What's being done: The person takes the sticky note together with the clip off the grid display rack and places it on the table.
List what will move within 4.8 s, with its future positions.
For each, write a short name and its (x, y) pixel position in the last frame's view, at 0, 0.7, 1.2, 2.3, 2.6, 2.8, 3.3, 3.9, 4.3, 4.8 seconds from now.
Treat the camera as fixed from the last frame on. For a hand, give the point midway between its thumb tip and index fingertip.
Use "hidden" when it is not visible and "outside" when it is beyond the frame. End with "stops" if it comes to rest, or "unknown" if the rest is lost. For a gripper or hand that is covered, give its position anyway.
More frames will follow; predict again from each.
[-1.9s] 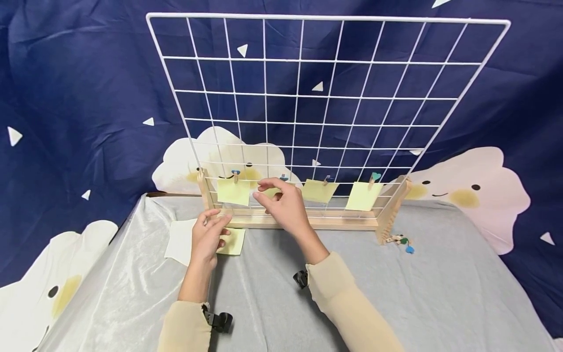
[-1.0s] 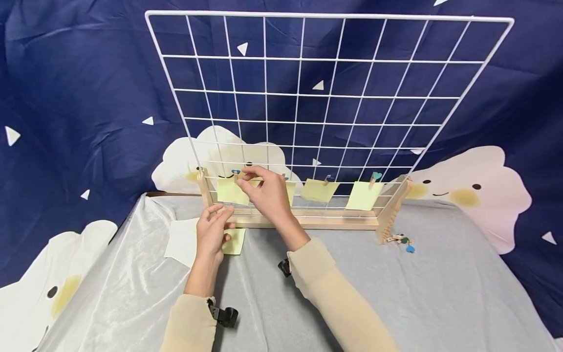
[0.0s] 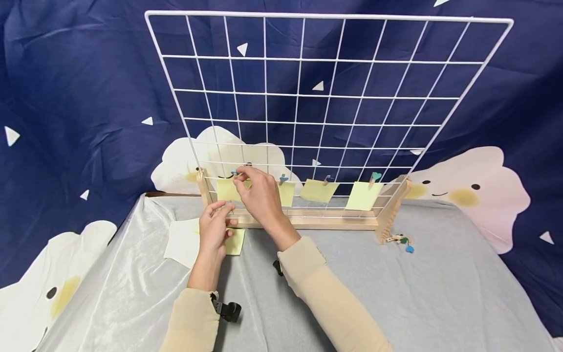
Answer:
yellow sticky note: (230, 191) (231, 193) (232, 195) (232, 196) (235, 197) (234, 198) (235, 201) (240, 206) (241, 210) (244, 216)
wooden clip with blue decoration: (235, 175) (235, 178) (239, 178) (246, 177) (249, 178) (253, 181) (257, 185) (269, 190) (279, 192) (294, 194)
left hand: (237, 203) (233, 204) (233, 207) (232, 209) (234, 210) (234, 211) (234, 213) (237, 217) (236, 219) (237, 224)
right hand: (243, 175) (243, 177) (247, 177) (253, 176) (258, 177) (262, 180) (267, 183) (279, 188) (290, 191) (304, 193)

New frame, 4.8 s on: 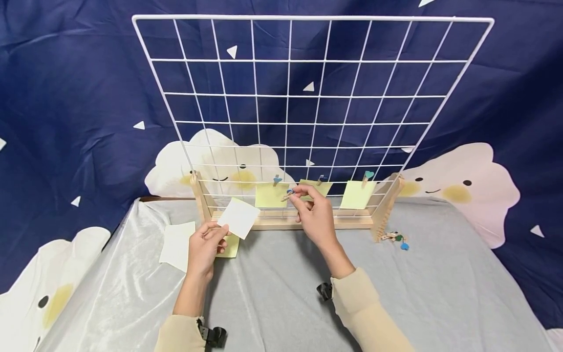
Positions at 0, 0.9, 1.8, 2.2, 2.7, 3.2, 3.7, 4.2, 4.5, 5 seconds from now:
yellow sticky note: (238, 218) (239, 226) (240, 236) (240, 238) (242, 242) (243, 241) (243, 243) (245, 244) stops
wooden clip with blue decoration: (288, 195) (308, 202) (334, 208) (354, 213) (381, 218) (399, 223) (398, 233) (396, 236) stops
left hand: (232, 227) (233, 233) (233, 242) (233, 246) (235, 249) (235, 249) (234, 249) (232, 247) (232, 243) (236, 231)
right hand: (298, 193) (317, 199) (343, 207) (365, 211) (390, 217) (410, 223) (411, 229) (406, 225) (400, 221) (383, 220)

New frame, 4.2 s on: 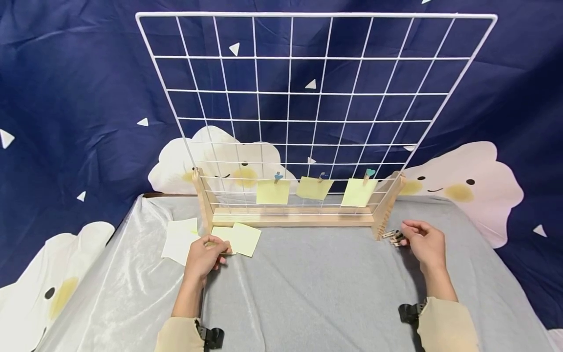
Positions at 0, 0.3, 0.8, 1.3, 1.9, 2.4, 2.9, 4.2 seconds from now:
left hand: (233, 243) (233, 239) (237, 227) (243, 223) (252, 219) (263, 213) (263, 209) (268, 201)
right hand: (408, 223) (401, 220) (384, 218) (367, 210) (343, 203) (319, 196) (306, 191) (285, 175)

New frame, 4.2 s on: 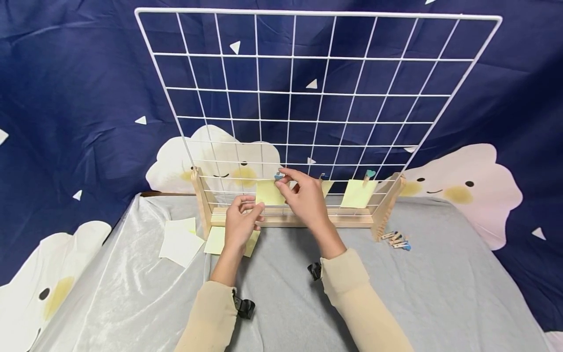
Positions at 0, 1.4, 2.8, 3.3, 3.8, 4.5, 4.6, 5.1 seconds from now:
yellow sticky note: (270, 193) (271, 196) (265, 208) (265, 211) (265, 214) (262, 219) (262, 220) (262, 223)
wooden clip with light blue decoration: (279, 177) (283, 177) (315, 186) (338, 189) (362, 192) (397, 207) (400, 211) (406, 221)
left hand: (267, 201) (266, 204) (258, 216) (259, 219) (257, 221) (256, 227) (256, 228) (256, 232)
right hand: (285, 176) (290, 173) (326, 183) (350, 186) (374, 189) (409, 203) (412, 207) (419, 218)

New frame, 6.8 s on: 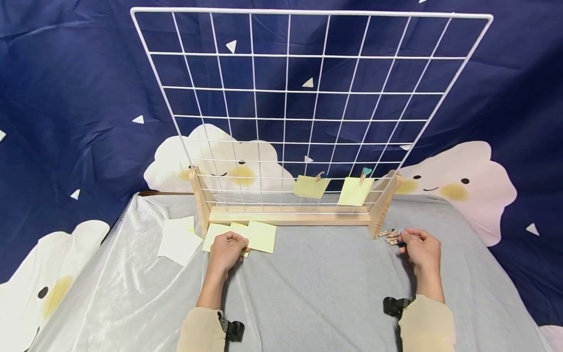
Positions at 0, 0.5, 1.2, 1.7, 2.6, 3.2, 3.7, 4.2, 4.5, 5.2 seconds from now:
left hand: (252, 242) (252, 238) (257, 232) (266, 224) (282, 213) (291, 209) (297, 206) (303, 201) (307, 199) (310, 200)
right hand: (409, 231) (413, 225) (400, 208) (381, 195) (346, 184) (336, 179) (332, 177) stops

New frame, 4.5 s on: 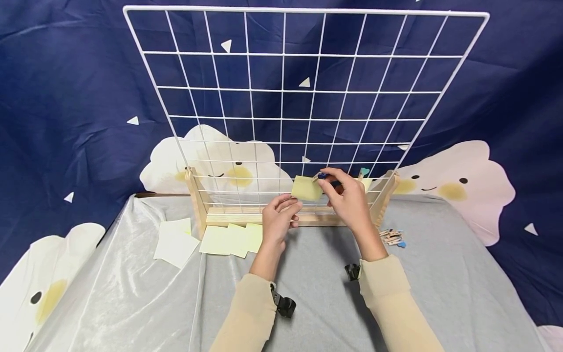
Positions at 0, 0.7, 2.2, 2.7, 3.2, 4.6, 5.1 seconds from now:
yellow sticky note: (307, 189) (308, 192) (305, 197) (304, 199) (301, 204) (292, 215) (292, 224)
wooden clip with dark blue decoration: (318, 177) (319, 177) (333, 182) (340, 187) (350, 193) (381, 205) (391, 211)
left hand: (304, 199) (308, 200) (302, 204) (300, 206) (296, 210) (284, 220) (283, 223)
right hand: (326, 175) (327, 176) (343, 183) (348, 186) (357, 191) (390, 205) (400, 209)

